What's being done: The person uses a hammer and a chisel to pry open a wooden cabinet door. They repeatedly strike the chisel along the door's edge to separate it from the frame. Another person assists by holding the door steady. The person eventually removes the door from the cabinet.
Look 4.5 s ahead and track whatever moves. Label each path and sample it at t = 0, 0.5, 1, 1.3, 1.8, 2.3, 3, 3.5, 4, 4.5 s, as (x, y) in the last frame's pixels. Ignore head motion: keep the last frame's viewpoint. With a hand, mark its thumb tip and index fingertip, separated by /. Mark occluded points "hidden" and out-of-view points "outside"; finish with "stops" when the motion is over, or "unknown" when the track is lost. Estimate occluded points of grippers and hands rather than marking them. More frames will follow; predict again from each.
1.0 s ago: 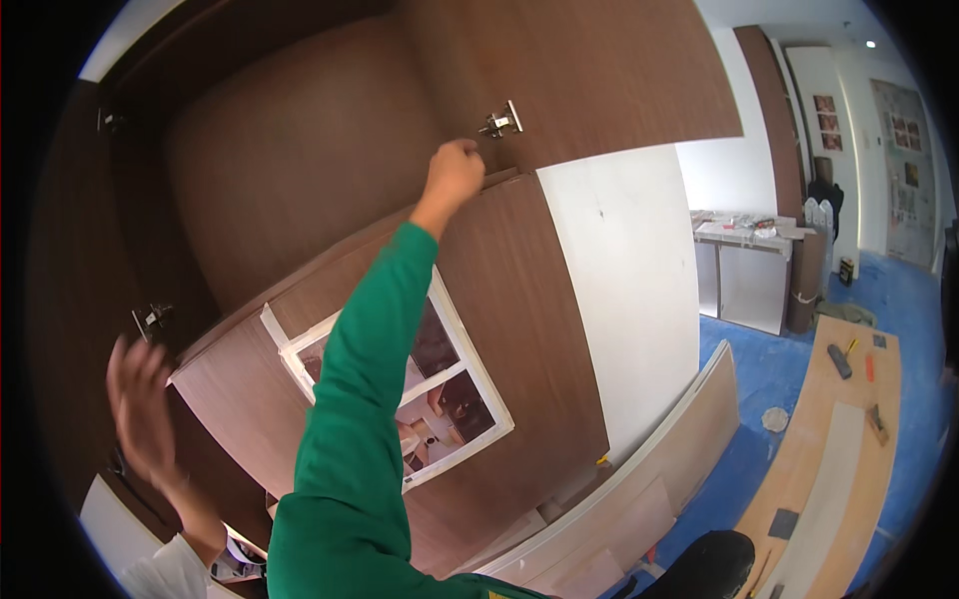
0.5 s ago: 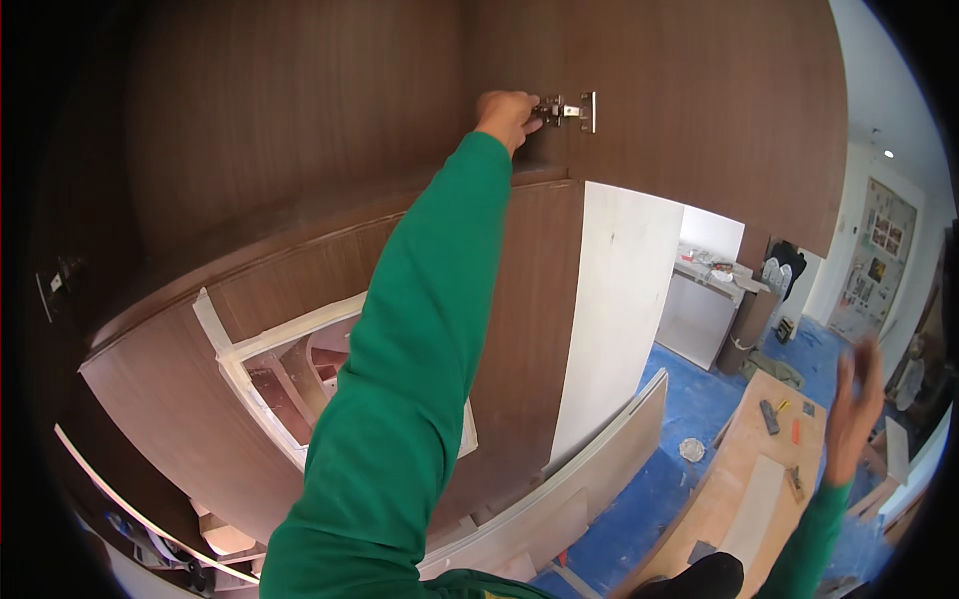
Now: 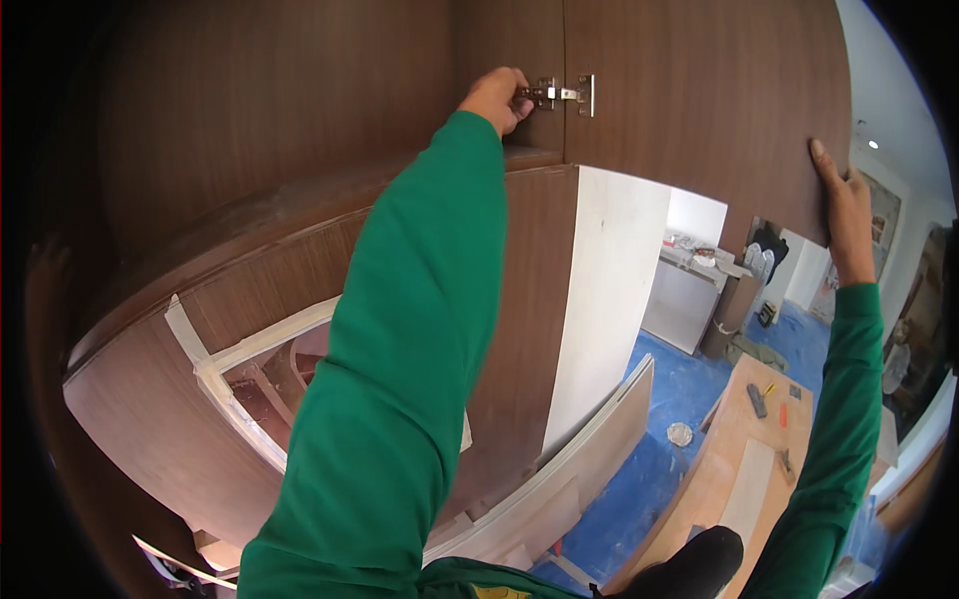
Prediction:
brown wooden cabinet door: (712, 82) (698, 6) (731, 80) (739, 50) (728, 43) (707, 40) (722, 63) (798, 203) (827, 405) (706, 490)
left hand: (521, 79)/(521, 82) (505, 22)/(488, 21) outside outside outside outside outside unknown
right hand: (816, 141)/(817, 154) (822, 148)/(818, 148) (827, 144)/(825, 138) (837, 151)/(839, 143) (834, 149)/(835, 141) (838, 151)/(842, 152) (845, 177)/(845, 174) (913, 314)/(914, 300) (869, 483)/(861, 482) (727, 554)/(706, 571)

